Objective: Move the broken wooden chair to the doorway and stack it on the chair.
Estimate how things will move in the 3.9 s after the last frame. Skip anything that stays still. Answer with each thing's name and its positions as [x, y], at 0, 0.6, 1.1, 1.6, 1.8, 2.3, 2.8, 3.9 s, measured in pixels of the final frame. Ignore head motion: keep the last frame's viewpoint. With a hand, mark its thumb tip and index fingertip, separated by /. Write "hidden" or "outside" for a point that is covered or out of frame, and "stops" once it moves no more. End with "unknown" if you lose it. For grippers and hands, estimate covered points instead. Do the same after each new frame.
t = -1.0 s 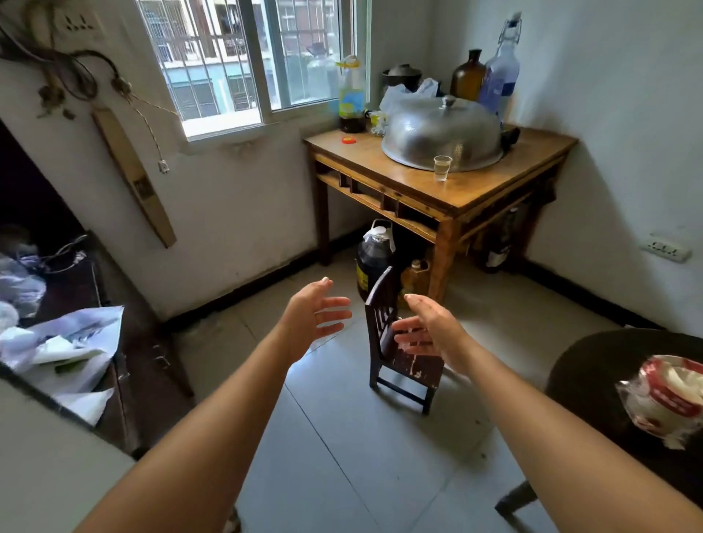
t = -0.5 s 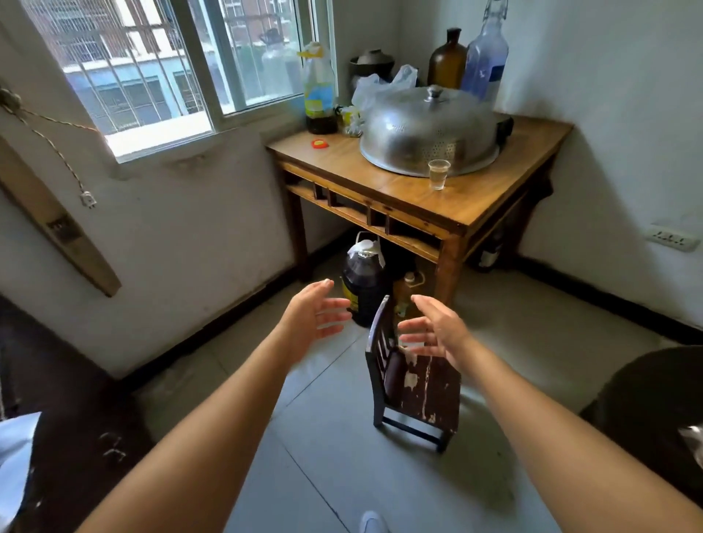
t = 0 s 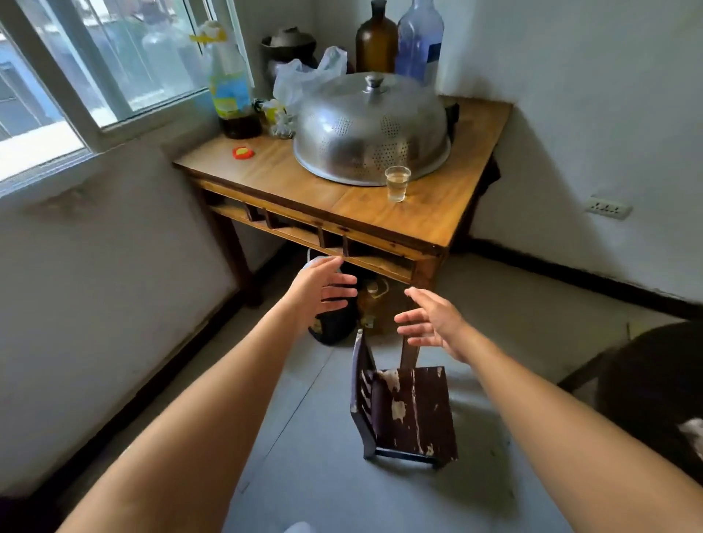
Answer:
small dark brown wooden chair with peeling paint: [398, 409] [398, 409] [398, 409] [397, 409] [401, 412] [399, 471] outside outside
left hand: [340, 260]/[345, 260] [378, 267]/[387, 270] [376, 331]/[386, 334] [354, 364]/[363, 371] [360, 370]/[366, 375] [364, 441]/[381, 450] outside unknown
right hand: [409, 287]/[402, 291] [411, 302]/[411, 307] [384, 391]/[380, 397] [366, 393]/[359, 399] [371, 398]/[367, 406] [423, 475]/[418, 493] outside unknown

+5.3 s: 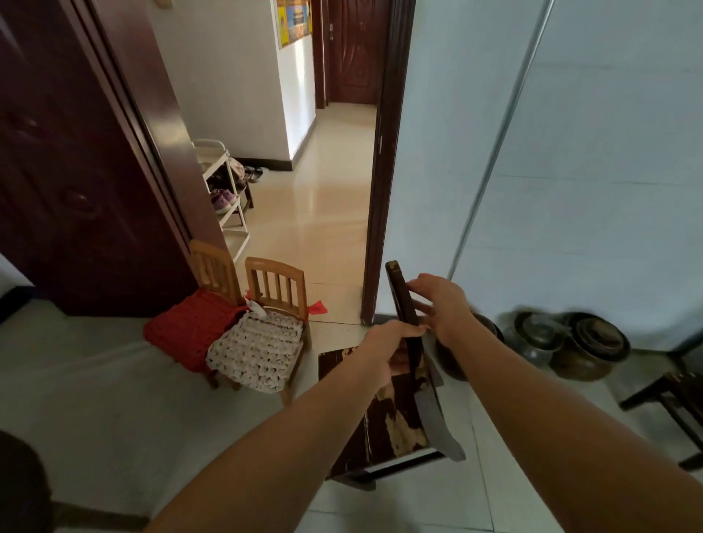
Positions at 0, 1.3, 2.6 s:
small dark brown wooden chair with peeling paint: [392, 404] [345, 308] [360, 295]
left hand: [426, 336]/[421, 335] [364, 295]/[356, 291] [342, 279]/[338, 278]
right hand: [406, 288]/[410, 285] [330, 276]/[327, 271] [334, 264]/[329, 263]

